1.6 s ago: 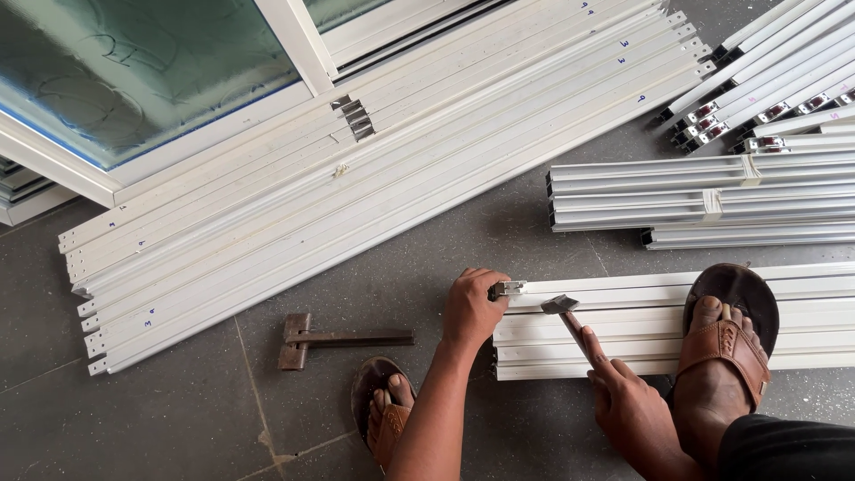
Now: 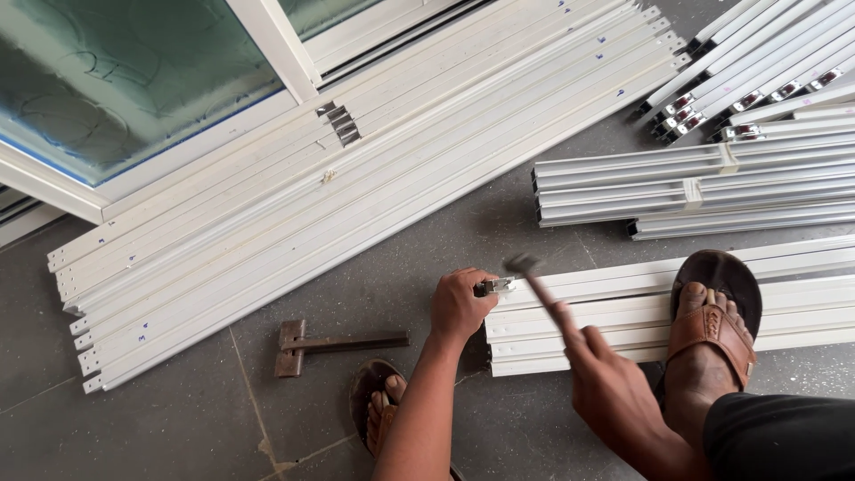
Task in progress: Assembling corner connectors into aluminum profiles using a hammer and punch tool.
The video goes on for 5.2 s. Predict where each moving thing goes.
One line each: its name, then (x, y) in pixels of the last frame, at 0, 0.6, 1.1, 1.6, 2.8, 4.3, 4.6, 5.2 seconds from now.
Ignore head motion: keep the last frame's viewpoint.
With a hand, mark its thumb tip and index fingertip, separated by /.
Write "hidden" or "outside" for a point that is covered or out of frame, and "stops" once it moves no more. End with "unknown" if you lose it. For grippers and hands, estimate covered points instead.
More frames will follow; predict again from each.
hammer with wooden handle: (545, 297) (564, 377) outside stops
small white punch block with pins: (496, 285) (492, 279) (433, 261) stops
long white aluminum profile: (647, 345) (647, 345) (647, 345) (647, 345) (680, 364) (690, 381) (702, 381) (707, 378)
left hand: (495, 295)/(495, 281) (494, 287)/(486, 269) (424, 296)/(407, 272) (491, 353)/(469, 320) (522, 368)/(510, 354) (531, 362)/(517, 365) (531, 356)/(513, 364) (497, 352)/(484, 376)
right hand: (576, 362)/(572, 301) (587, 409)/(579, 355) (805, 428)/(784, 384) outside (774, 361)/(732, 317) (779, 372)/(738, 321) (786, 380)/(747, 323) (798, 372)/(761, 317)

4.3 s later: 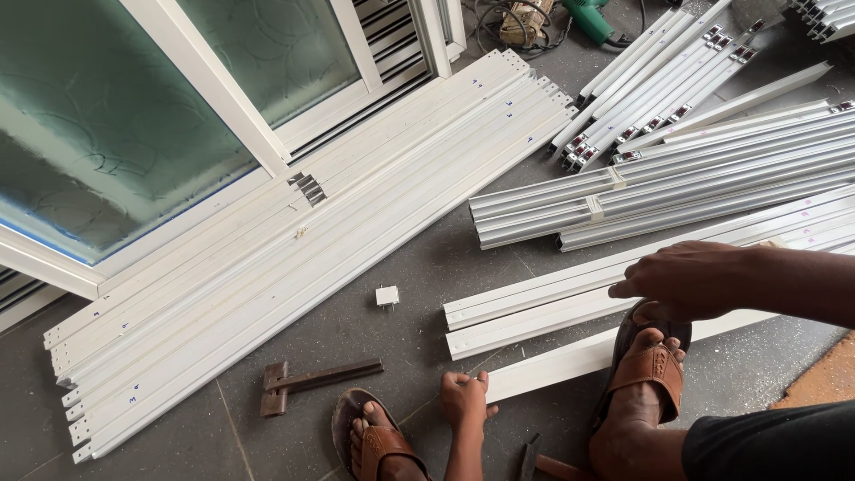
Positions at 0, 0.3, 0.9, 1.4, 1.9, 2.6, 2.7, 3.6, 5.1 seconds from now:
left hand: (484, 373)/(474, 379) (482, 367)/(469, 377) (454, 369)/(448, 396) (462, 373)/(461, 388) (466, 373)/(468, 383) (472, 377)/(465, 376) (467, 372)/(446, 352) (465, 334)/(450, 359) (420, 312)/(427, 315)
right hand: (641, 322)/(613, 294) (644, 325)/(617, 293) (652, 318)/(627, 287) (654, 317)/(625, 291) (643, 323)/(620, 297) (639, 318)/(618, 294) (638, 320)/(617, 295) (640, 319)/(613, 297) (692, 272)/(664, 242)

